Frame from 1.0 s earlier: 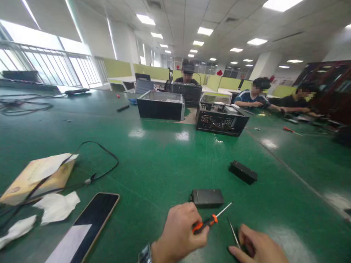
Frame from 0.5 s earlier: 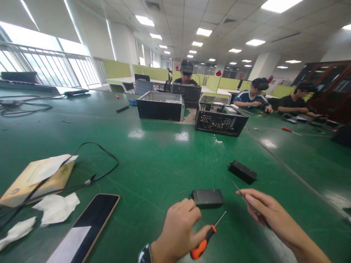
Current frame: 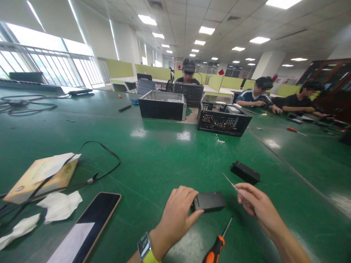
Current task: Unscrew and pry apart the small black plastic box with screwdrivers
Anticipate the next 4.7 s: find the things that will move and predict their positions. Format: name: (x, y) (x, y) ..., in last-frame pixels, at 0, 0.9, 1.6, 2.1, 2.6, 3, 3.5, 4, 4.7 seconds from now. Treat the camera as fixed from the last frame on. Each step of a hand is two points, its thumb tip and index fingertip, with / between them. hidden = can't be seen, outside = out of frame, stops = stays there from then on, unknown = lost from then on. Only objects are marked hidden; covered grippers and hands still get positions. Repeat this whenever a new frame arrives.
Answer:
orange and black screwdriver: (219, 245) (244, 185) (242, 186) (234, 181) (231, 193) (230, 192) (231, 196) (237, 172) (233, 203)
clear-handled thin screwdriver: (240, 192) (275, 188) hidden hidden hidden hidden hidden hidden (254, 231)
left hand: (201, 212)/(200, 197) (199, 212)/(199, 199) (200, 216)/(200, 203) (199, 217)/(200, 203) (199, 217)/(199, 204) (199, 217)/(200, 204) (200, 217)/(199, 204) (200, 218)/(199, 204) (200, 214)/(200, 202)
right hand: (238, 192)/(233, 189) (255, 177)/(257, 164) (248, 182)/(247, 169) (237, 175)/(238, 176) (233, 178)/(234, 184) (234, 178)/(234, 184) (237, 190)/(240, 190) (249, 174)/(247, 174) (254, 237)/(244, 223)

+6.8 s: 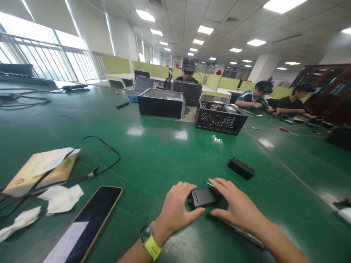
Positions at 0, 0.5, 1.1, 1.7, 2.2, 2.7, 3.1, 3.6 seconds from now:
orange and black screwdriver: (211, 185) (211, 185) (211, 185) (240, 188) (243, 190) (234, 185) (231, 181) (227, 190)
small black plastic box: (205, 197) (270, 172) (268, 177) stops
small black plastic box: (241, 168) (241, 168) (224, 170) (204, 200) (204, 200) (204, 201) stops
left hand: (201, 210)/(198, 192) (193, 192)/(192, 186) (197, 199)/(194, 181) (201, 210)/(199, 197) (201, 210)/(200, 198) (204, 214)/(199, 197) stops
right hand: (215, 211)/(209, 185) (269, 172)/(277, 176) (227, 176)/(227, 170) (247, 195)/(242, 193) (253, 193)/(245, 188) (242, 186)/(241, 181) (236, 178)/(241, 180) (232, 180)/(234, 185)

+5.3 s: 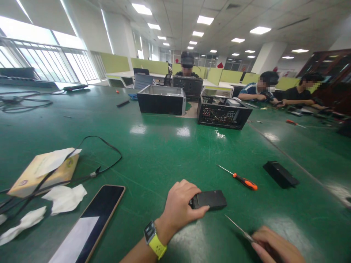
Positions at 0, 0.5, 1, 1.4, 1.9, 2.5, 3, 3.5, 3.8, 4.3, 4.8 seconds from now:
orange and black screwdriver: (240, 179) (240, 179) (240, 179) (240, 179) (240, 179) (240, 179) (240, 179) (240, 179) (240, 179) (239, 172) (249, 181)
clear-handled thin screwdriver: hidden hidden hidden (226, 234) (221, 236) (241, 239) stops
small black plastic box: (281, 175) (281, 175) (281, 175) (281, 175) (281, 175) (281, 175) (271, 179) (264, 181) (262, 183) (205, 189) (204, 196)
small black plastic box: (209, 200) (208, 200) (209, 200) (207, 200) (208, 198) (209, 201) (258, 163) (250, 157) stops
left hand: (206, 208)/(202, 196) (205, 207)/(202, 195) (206, 208)/(202, 196) (206, 208)/(201, 196) (208, 209)/(203, 196) (208, 212)/(203, 194) (198, 192)/(197, 185) (196, 191)/(196, 185) (202, 198)/(200, 186) (203, 203)/(200, 186) (202, 201)/(201, 190)

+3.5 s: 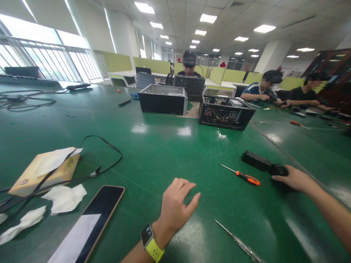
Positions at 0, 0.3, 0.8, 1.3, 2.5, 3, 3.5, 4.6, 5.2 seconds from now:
orange and black screwdriver: (242, 175) (242, 175) (241, 175) (251, 185) (240, 177) (238, 177) (236, 176) (232, 186) (230, 186)
small black plastic box: (269, 186) (265, 188) (207, 196) (206, 199) stops
left hand: (197, 194)/(197, 188) (203, 201)/(200, 189) (204, 206)/(201, 188) (202, 204)/(202, 193) stops

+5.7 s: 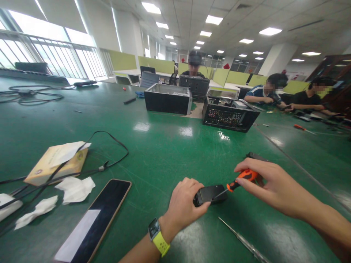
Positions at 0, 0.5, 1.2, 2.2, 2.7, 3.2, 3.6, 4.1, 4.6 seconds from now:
orange and black screwdriver: (236, 184) (248, 179) (251, 200) stops
clear-handled thin screwdriver: (245, 242) (245, 242) hidden (238, 222) (226, 221) (241, 224) (240, 238) stops
small black plastic box: (210, 195) (211, 195) (213, 195) (213, 196) (215, 195) (212, 196) (212, 197) (274, 185) (275, 187)
left hand: (206, 203)/(205, 191) (207, 203)/(206, 192) (208, 202)/(206, 191) (208, 202)/(206, 192) (208, 202)/(206, 191) (207, 203)/(205, 191) (212, 207)/(205, 186) (203, 190)/(200, 177) (204, 191)/(201, 178)
right hand: (240, 179)/(238, 179) (258, 185)/(255, 180) unknown

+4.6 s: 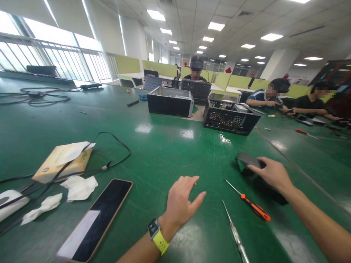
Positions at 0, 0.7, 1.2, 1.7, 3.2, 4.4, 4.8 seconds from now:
orange and black screwdriver: (248, 201) (248, 201) (248, 201) hidden (249, 200) (230, 171) (225, 181)
small black plastic box: (250, 164) (233, 160) (208, 204) (213, 202) (202, 194) (205, 196) (205, 197)
left hand: (203, 193)/(200, 180) (202, 194)/(201, 186) (208, 211)/(202, 175) (198, 187)/(198, 191) (197, 200)/(194, 186) (200, 203)/(197, 190) (200, 203)/(197, 191)
right hand: (249, 164)/(255, 160) (232, 159)/(237, 158) (212, 185)/(213, 180) (217, 212)/(216, 196) (254, 206)/(252, 202) (228, 164)/(233, 167) (224, 166)/(230, 174)

